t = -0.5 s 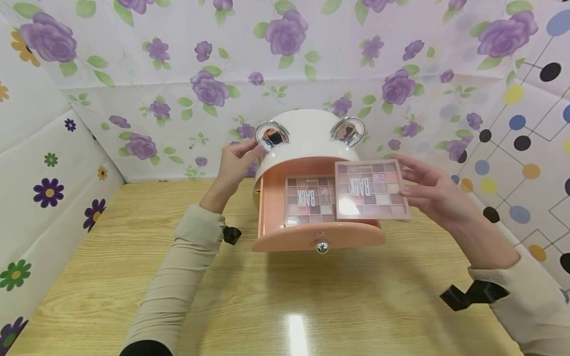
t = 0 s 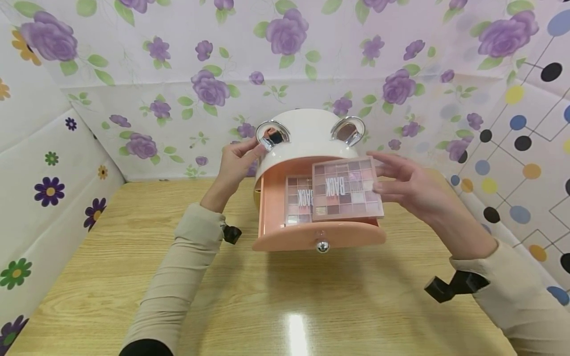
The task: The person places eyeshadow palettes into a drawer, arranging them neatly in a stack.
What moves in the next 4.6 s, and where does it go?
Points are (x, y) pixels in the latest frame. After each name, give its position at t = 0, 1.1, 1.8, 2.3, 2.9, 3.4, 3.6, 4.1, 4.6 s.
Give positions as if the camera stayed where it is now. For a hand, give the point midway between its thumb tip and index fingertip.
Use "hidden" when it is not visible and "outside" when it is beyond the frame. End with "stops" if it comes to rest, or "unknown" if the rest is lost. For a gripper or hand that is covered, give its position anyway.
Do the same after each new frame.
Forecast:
pink eyeshadow palette: (346, 189) (319, 199) (318, 199) (316, 199) (316, 199) (316, 199) (316, 199) (316, 196) (315, 192)
peach organizer drawer with silver knob: (318, 215) (318, 215) (318, 215) (318, 215) (318, 215) (318, 215) (319, 213) (319, 210) (318, 202)
right hand: (364, 171) (335, 187) (334, 194) (346, 191) (350, 228) (323, 248) (314, 248) (314, 240) (313, 232)

